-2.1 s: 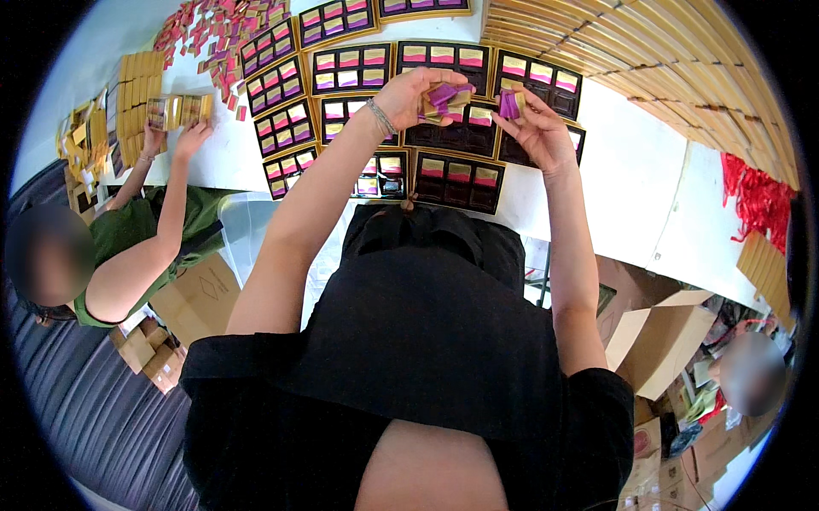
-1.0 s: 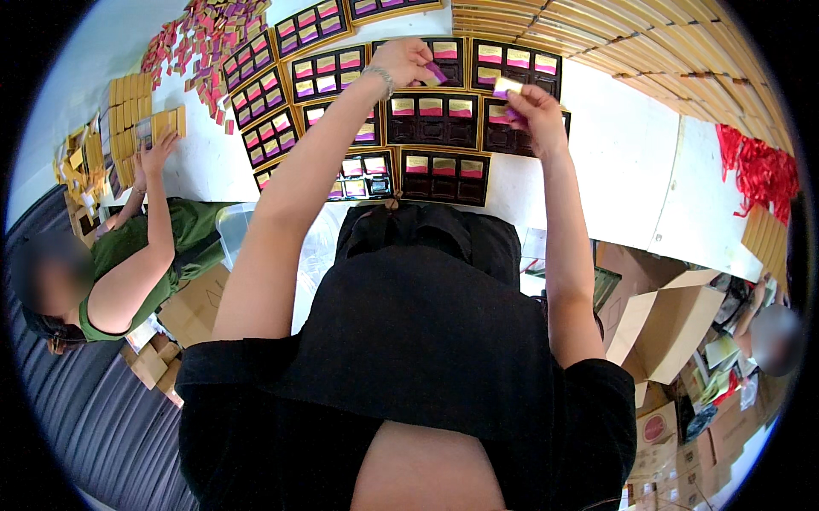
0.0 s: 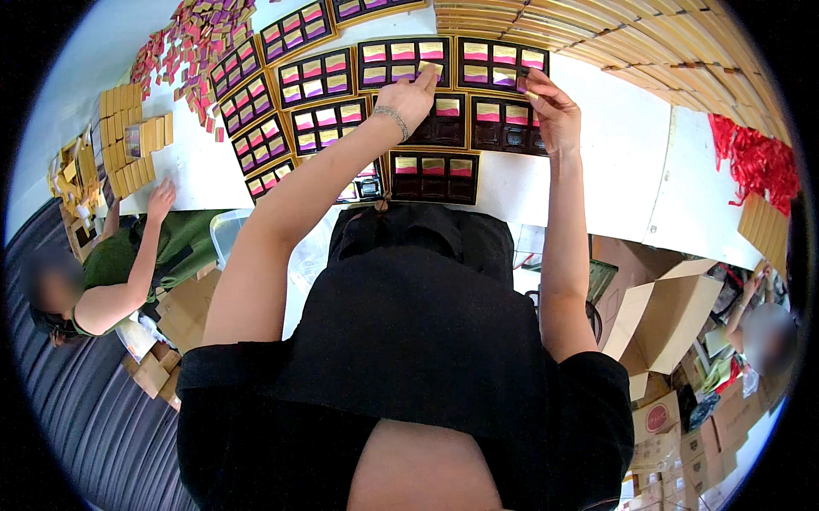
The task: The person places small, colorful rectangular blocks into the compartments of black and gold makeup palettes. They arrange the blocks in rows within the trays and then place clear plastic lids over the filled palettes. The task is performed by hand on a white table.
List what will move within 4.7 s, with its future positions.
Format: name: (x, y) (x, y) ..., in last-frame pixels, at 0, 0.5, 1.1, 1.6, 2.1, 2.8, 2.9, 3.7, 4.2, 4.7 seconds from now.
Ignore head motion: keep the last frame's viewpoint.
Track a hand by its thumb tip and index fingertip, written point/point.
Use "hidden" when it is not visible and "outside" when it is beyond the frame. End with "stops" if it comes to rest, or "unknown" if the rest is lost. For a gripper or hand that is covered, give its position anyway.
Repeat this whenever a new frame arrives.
handful of purple and gold blocks: (429, 73) (402, 76) (397, 107) (436, 117) (424, 135) (390, 125) (392, 124) (395, 122) (423, 128) (425, 130)
purple and gold block: hidden hidden hidden (445, 109) (483, 128) (457, 137) (458, 135) (452, 114) (449, 127) (449, 130)
left hand: (413, 99)/(435, 74) (395, 102)/(407, 77) (402, 82)/(414, 81) (441, 121)/(452, 96) (432, 132)/(446, 113) (392, 121)/(391, 118) (396, 123)/(392, 120) (395, 124)/(399, 97) (425, 140)/(430, 122) (419, 154)/(421, 117)
right hand: (531, 96)/(534, 88) (557, 94)/(550, 81) (542, 77)/(544, 73) (488, 103)/(492, 85) (488, 131)/(482, 120) (469, 149)/(463, 139) (469, 148)/(463, 138) (437, 132)/(448, 116) (456, 155)/(454, 136) (455, 153)/(459, 128)

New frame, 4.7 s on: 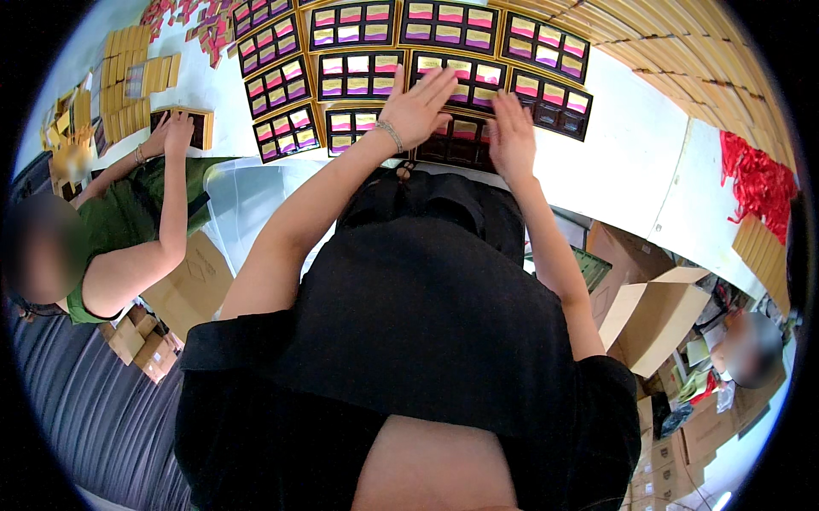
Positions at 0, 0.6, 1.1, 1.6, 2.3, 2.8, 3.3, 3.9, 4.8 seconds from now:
handful of purple and gold blocks: hidden hidden hidden outside outside outside (527, 54) (530, 112) (552, 144)
handful of purple and gold blocks: hidden hidden hidden outside outside outside (366, 2) (444, 97) (531, 112)
left hand: (447, 117)/(456, 80) (452, 114)/(464, 78) outside outside outside outside outside (452, 83)/(452, 87) (530, 118)/(532, 106)
right hand: (486, 121)/(493, 96) (482, 110)/(491, 75) outside outside outside outside (535, 41)/(534, 33) (534, 109)/(534, 114) (549, 129)/(555, 112)

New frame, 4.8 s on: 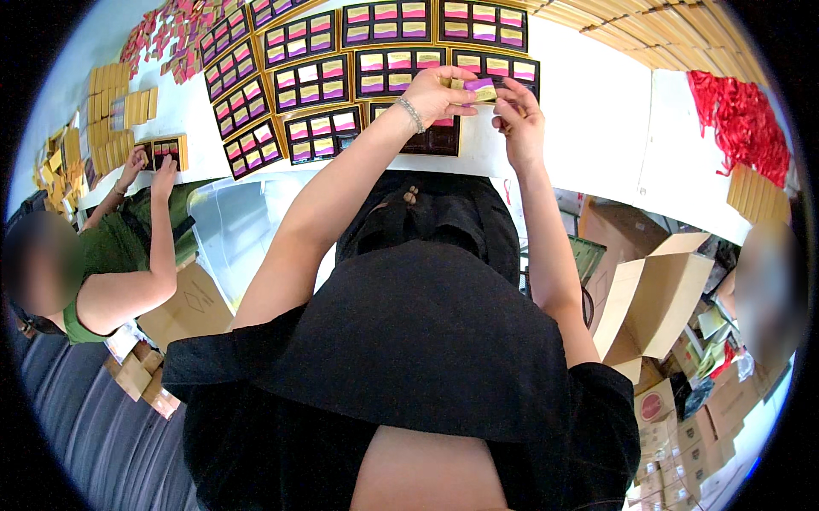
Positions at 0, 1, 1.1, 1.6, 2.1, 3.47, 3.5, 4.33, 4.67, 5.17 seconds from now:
handful of purple and gold blocks: (503, 115) (547, 113) (546, 113) (536, 101) (523, 98) (515, 96) (515, 96) hidden hidden hidden
handful of purple and gold blocks: (476, 88) (487, 87) (490, 90) hidden hidden (430, 124) (429, 138) (390, 147) (406, 143) (370, 129)
purple and gold block: hidden hidden hidden hidden hidden (499, 128) (486, 138) (448, 138) (441, 139) (431, 138)
left hand: (475, 93)/(477, 82) (479, 102)/(488, 92) (477, 107)/(495, 96) (458, 104)/(463, 91) (458, 133)/(475, 101) (432, 126)/(448, 109) (427, 126)/(443, 114) (396, 156)/(397, 136) (405, 150)/(405, 132) (380, 131)/(388, 119)
right hand: (498, 101)/(502, 84) (544, 117)/(543, 110) (545, 117)/(543, 112) (545, 113)/(544, 106) (546, 104)/(534, 89) (489, 136)/(484, 112) (482, 139)/(474, 119) (460, 140)/(465, 137) (445, 141)/(454, 128) (429, 140)/(435, 138)

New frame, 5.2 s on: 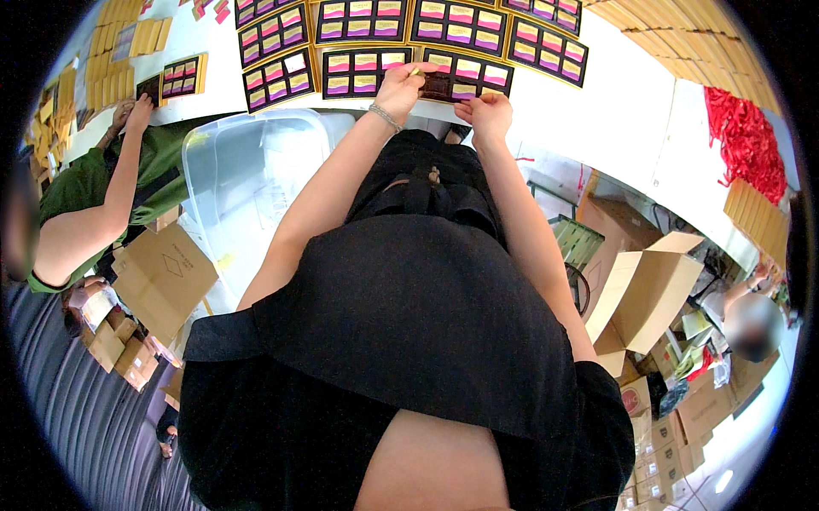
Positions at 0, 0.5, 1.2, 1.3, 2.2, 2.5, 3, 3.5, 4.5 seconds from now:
bunch of clear plastic lids: hidden hidden (268, 168) (268, 168) (268, 168) (268, 168) (268, 168) (268, 168) (295, 243)
handful of purple and gold blocks: (417, 74) (438, 83) hidden hidden hidden hidden hidden hidden hidden
left hand: (428, 78)/(438, 68) (447, 93)/(432, 68) (439, 96)/(449, 73) (424, 60)/(433, 36) outside (375, 98)/(369, 76) (403, 101)/(398, 78) (325, 225)/(325, 228) (325, 222)/(338, 251)
right hand: (472, 97)/(478, 97) (464, 123)/(475, 94) (467, 121)/(482, 90) (476, 121)/(494, 89) (523, 77)/(531, 51) (468, 104)/(473, 75) (435, 124)/(437, 89) (398, 118)/(388, 82) (307, 194)/(327, 203)

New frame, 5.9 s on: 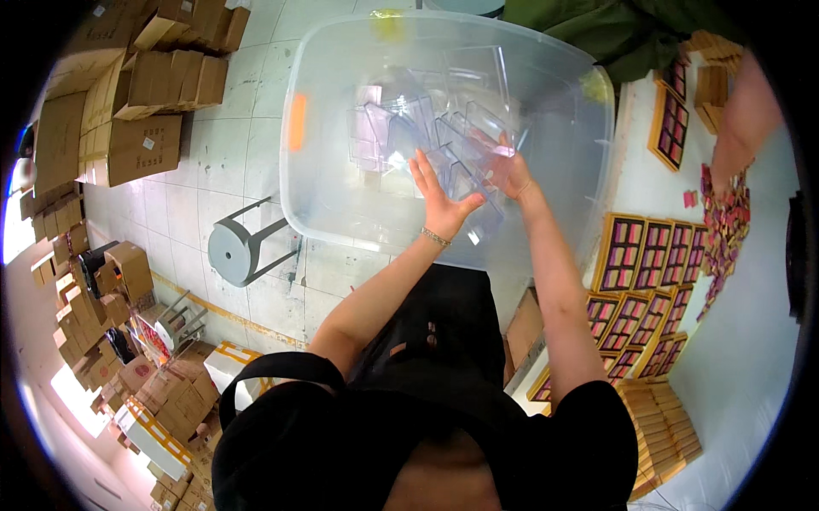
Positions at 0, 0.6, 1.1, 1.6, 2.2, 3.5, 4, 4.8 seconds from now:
black and gold palette: (621, 252) (621, 252) (621, 252) (621, 252) (621, 252) (617, 238) (618, 238) (604, 168)
bunch of clear plastic lids: (463, 153) (645, 261) (740, 335) (728, 292) (714, 304) stops
clear plastic lid: hidden hidden hidden hidden hidden (633, 248) (630, 246) (610, 171)
left hand: (487, 202)/(415, 153) (585, 404)/(630, 336) (711, 380)/(747, 322) (720, 310)/(729, 291) (749, 269)/(750, 261) (598, 183)/(596, 182) (606, 195)/(597, 187) (598, 116)/(581, 109)
right hand: (502, 131)/(472, 133) (666, 326)/(648, 255) (737, 367)/(738, 339) (725, 342)/(720, 320) (707, 322)/(718, 350) (586, 264)/(630, 237) (582, 250)/(623, 232) (693, 298)/(686, 308)

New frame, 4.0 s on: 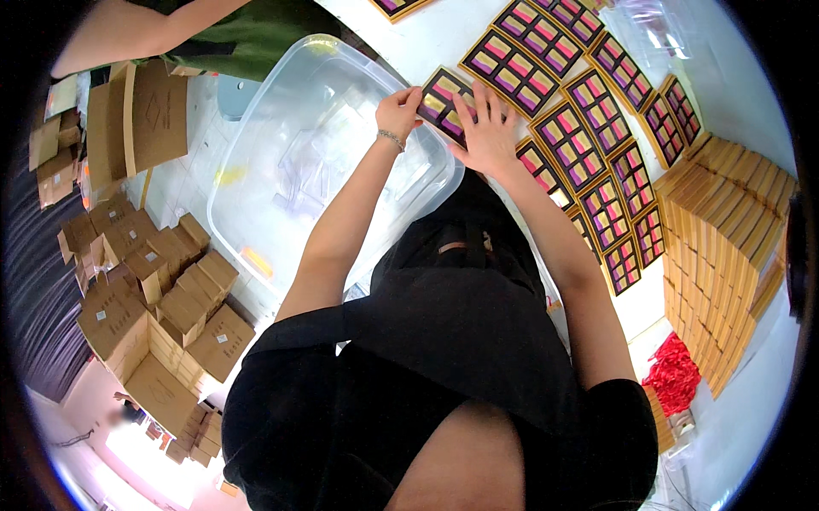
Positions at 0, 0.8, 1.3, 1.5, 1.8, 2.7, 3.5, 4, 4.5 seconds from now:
black and gold palette: (454, 107) (401, 73) (398, 77) (405, 72) (417, 60) (417, 60) hidden hidden hidden
black and gold palette: (511, 72) (511, 72) (511, 72) (511, 72) (511, 72) (495, 66) (433, 64) (446, 67) (514, 18)
clear plastic lid: (454, 107) (403, 72) (399, 77) (406, 72) (417, 60) (417, 60) hidden hidden hidden
clear plastic lid: hidden (644, 26) (642, 96) (581, 235) (578, 252) (501, 56) (437, 58) (452, 64) (514, 18)
left hand: (419, 90)/(417, 89) (354, 54)/(347, 64) (375, 65)/(353, 66) (376, 61)/(342, 62) (466, 44)/(465, 31) (465, 33)/(457, 31) (381, 83)/(366, 86) (402, 61)/(362, 60) (597, 43)/outside
right hand: (455, 144)/(457, 95) (637, 36)/(646, 51) (665, 124)/(666, 127) (596, 223)/(594, 225) (634, 295)/(569, 228) (479, 100)/(489, 49) (422, 108)/(425, 56) (661, 41)/(696, 54) (681, 62)/(685, 46)

